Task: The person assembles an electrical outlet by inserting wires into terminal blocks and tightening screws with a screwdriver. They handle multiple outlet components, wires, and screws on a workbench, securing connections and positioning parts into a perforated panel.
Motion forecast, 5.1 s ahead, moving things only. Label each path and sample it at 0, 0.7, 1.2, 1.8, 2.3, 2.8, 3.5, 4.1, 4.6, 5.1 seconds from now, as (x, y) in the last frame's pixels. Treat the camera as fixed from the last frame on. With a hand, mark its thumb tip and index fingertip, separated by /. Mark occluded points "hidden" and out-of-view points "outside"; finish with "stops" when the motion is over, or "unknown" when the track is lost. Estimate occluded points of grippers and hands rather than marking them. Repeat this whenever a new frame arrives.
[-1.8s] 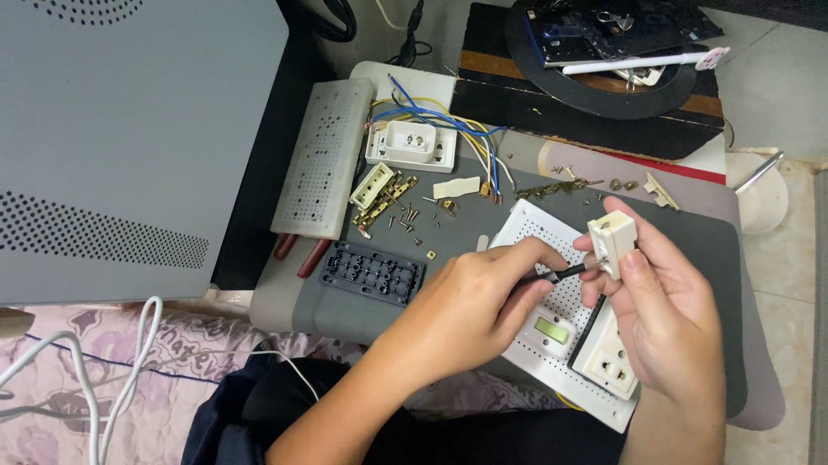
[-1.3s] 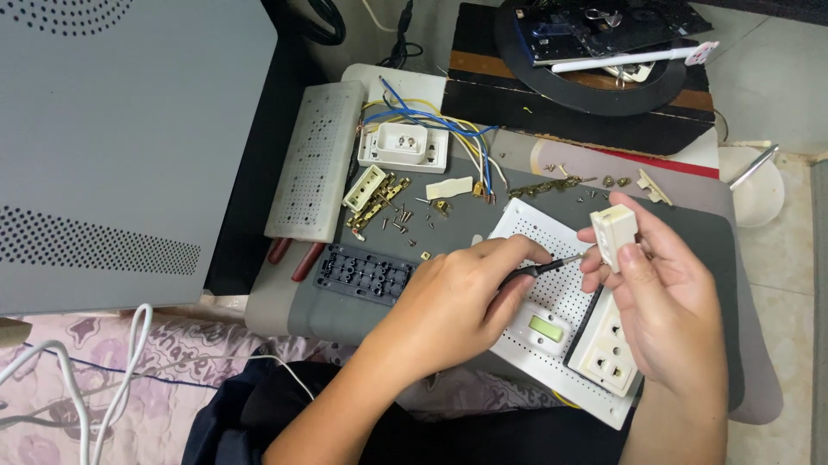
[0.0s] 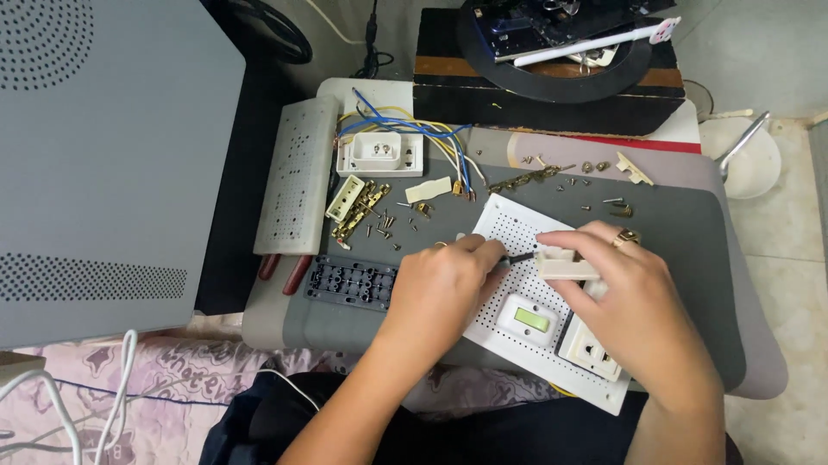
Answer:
black screwdriver with blue cap: (510, 260) (467, 231) (473, 231) (496, 255) (485, 243) (480, 237) (478, 237) (476, 236) (475, 236) (467, 252)
cream plastic fuse holder housing: (565, 264) (541, 262) (677, 196) stops
small brass terminal clip: hidden hidden (546, 246) (546, 246) (546, 246) (546, 246) (558, 250) (605, 220) (643, 197) (629, 174)
left hand: (500, 270)/(486, 266) (470, 249)/(452, 246) (474, 249)/(459, 244) (516, 268)/(505, 261) (501, 255)/(502, 237) (483, 247)/(484, 238) (479, 249)/(479, 238) (478, 247)/(479, 240) (478, 248)/(480, 236) (464, 263)/(473, 245)
right hand: (550, 279)/(544, 241) (548, 258)/(542, 252) (673, 207)/(685, 188) (570, 263)/(569, 233) (607, 216)/(606, 221) (616, 220)/(609, 199) (560, 256)/(557, 248) (575, 245)/(573, 240) (662, 199)/(672, 186) (527, 358)/(531, 298)

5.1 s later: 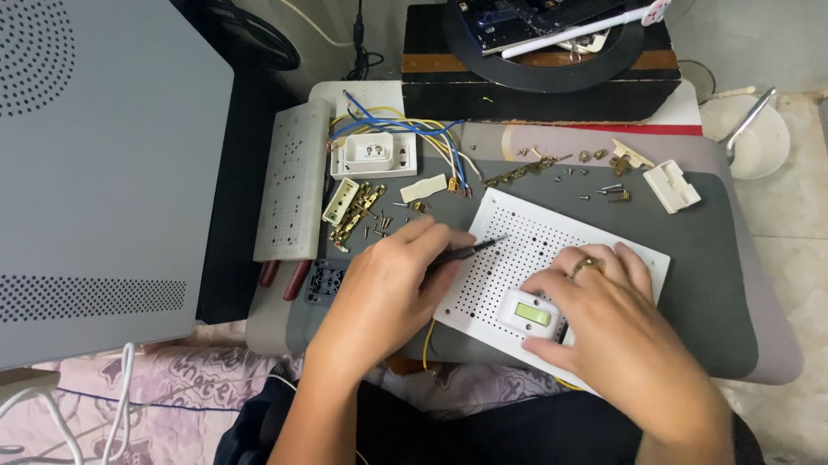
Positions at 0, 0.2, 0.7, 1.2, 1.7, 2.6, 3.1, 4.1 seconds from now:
black screwdriver with blue cap: (461, 253) (445, 253) (501, 299) hidden hidden hidden hidden hidden
white switch with green rocker: (532, 314) (531, 314) (525, 331) hidden hidden hidden hidden hidden
white perforated panel with socket: (543, 279) (536, 278) (555, 284) (565, 263) stops
left hand: (459, 264)/(467, 246) (450, 261)/(465, 254) (531, 315)/(509, 281) (565, 331)/(559, 301) (568, 326)/(586, 302) (558, 322)/(579, 289) stops
right hand: (530, 356)/(532, 295) (527, 352)/(538, 302) (531, 347)/(527, 323) (539, 324)/(525, 322) (547, 316)/(564, 323) (537, 328)/(545, 329) stops

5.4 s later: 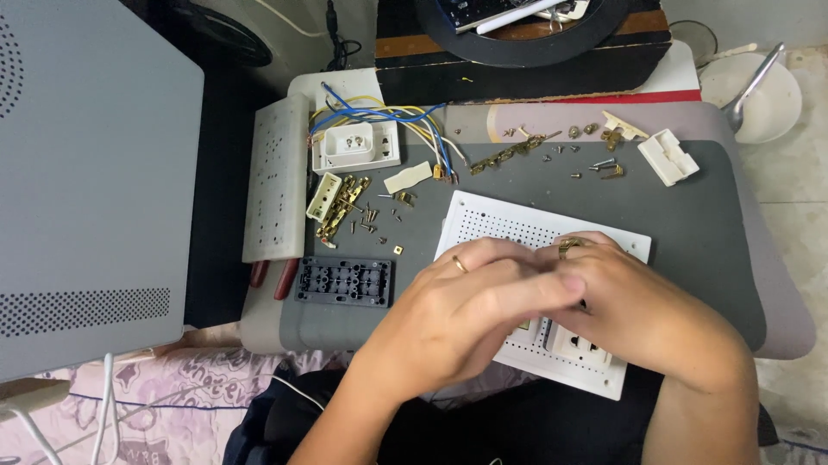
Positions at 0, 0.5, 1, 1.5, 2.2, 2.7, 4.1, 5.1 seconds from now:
left hand: (517, 292)/(561, 280) (526, 295)/(561, 278) (535, 296)/(584, 309) (542, 305)/(567, 287) (546, 308)/(555, 275) (521, 298)/(492, 253) (529, 319)/(535, 277) (566, 385)/(575, 381)
right hand: (534, 305)/(539, 315) (532, 307)/(530, 305) (541, 301)/(533, 316) (541, 301)/(556, 314) (531, 315)/(534, 311) (505, 319)/(522, 313) (523, 335)/(521, 298) (536, 322)/(521, 319)

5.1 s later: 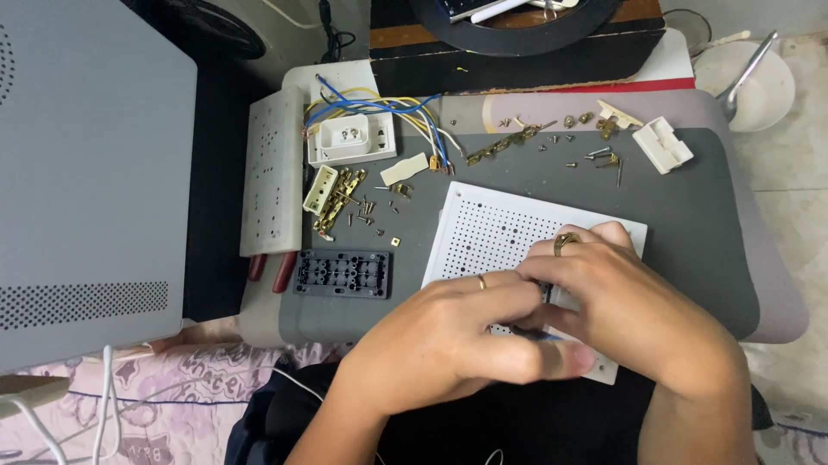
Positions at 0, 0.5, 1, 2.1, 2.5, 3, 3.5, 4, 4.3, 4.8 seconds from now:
black screwdriver with blue cap: (541, 335) (545, 330) hidden hidden (491, 335) (523, 334) (538, 328) (547, 322) (544, 323) (538, 325)
left hand: (564, 370)/(573, 365) (561, 354)/(569, 348) (553, 341)/(574, 339) (556, 347)/(570, 338) (501, 343)/(513, 325) (510, 352)/(534, 341) (555, 348)/(563, 338) (542, 334)/(575, 335) (544, 335)/(566, 326) (557, 344)/(553, 336)
right hand: (534, 312)/(520, 308) (531, 312)/(535, 317) (530, 317)/(527, 313) (516, 315)/(536, 317) (529, 290)/(515, 316) (542, 296)/(540, 322) (520, 334)/(539, 323) (504, 320)/(517, 312) (501, 316)/(523, 316) (506, 322)/(530, 311)

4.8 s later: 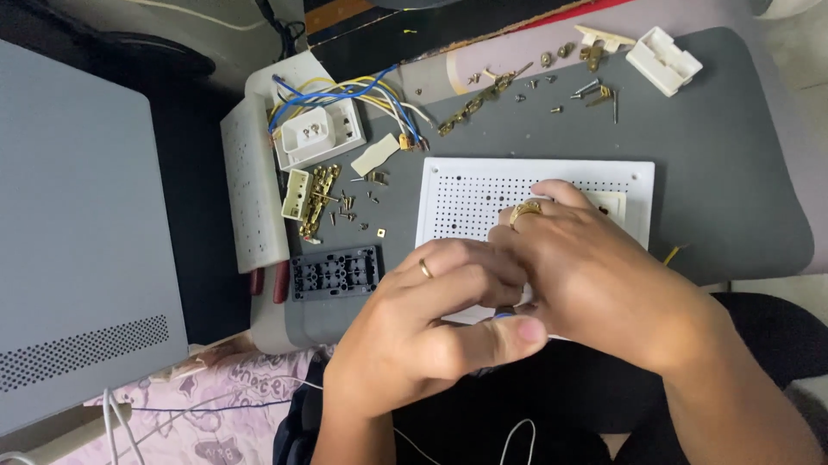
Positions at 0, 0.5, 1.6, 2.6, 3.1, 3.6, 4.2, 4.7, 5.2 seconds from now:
black screwdriver with blue cap: (505, 314) (502, 305) (501, 316) (504, 320) (505, 322) hidden hidden hidden (472, 314)
left hand: (531, 331)/(520, 325) (519, 328)/(525, 320) (528, 336)/(515, 317) (498, 312)/(492, 307) (523, 332)/(527, 327) (503, 325)/(509, 312) (498, 323)/(506, 314) (507, 316)/(486, 307) (504, 321)/(491, 313)
right hand: (500, 302)/(523, 286) (493, 304)/(509, 292) (493, 312)/(521, 297) (502, 315)/(494, 287) (496, 309)/(511, 289) (502, 308)/(505, 289) (498, 313)/(504, 287) (505, 319)/(510, 293) (497, 315)/(519, 292)

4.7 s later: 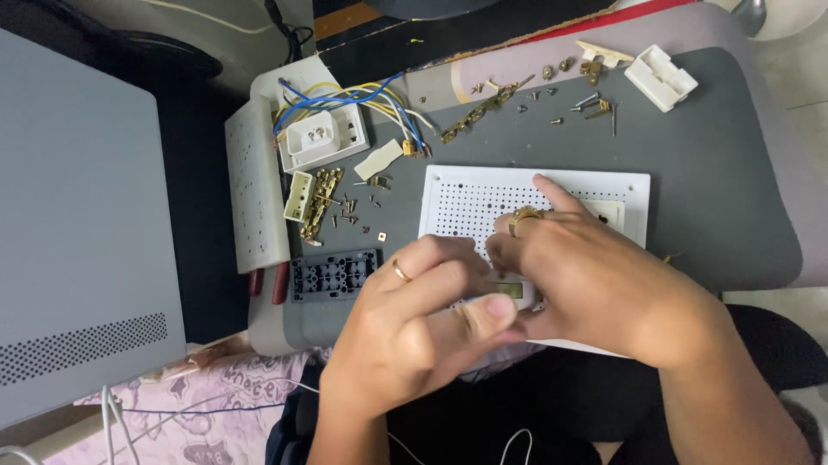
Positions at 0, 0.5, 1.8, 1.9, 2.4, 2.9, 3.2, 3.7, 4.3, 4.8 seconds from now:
black screwdriver with blue cap: hidden (476, 313) hidden hidden (394, 291) (457, 224) (442, 215) (434, 214) (432, 213) (445, 206)
white switch with green rocker: (510, 291) (510, 291) (504, 288) (514, 291) (494, 287) (481, 274) (460, 263) (457, 263) (466, 262) (472, 261)
left hand: (509, 316)/(491, 305) (507, 321)/(495, 312) (499, 311)/(489, 307) (487, 321)/(494, 307) (417, 302)/(322, 286) (486, 318)/(475, 253) (466, 288)/(458, 240) (465, 278)/(446, 245) (463, 266)/(452, 250) (463, 259)/(456, 252)
right hand: (504, 321)/(509, 295) (496, 317)/(519, 294) (499, 315)/(512, 292) (500, 311)/(500, 290) (522, 321)/(506, 273) (514, 302)/(507, 262) (476, 295)/(479, 240) (497, 286)/(465, 248) (505, 283)/(501, 244) (508, 286)/(514, 247)

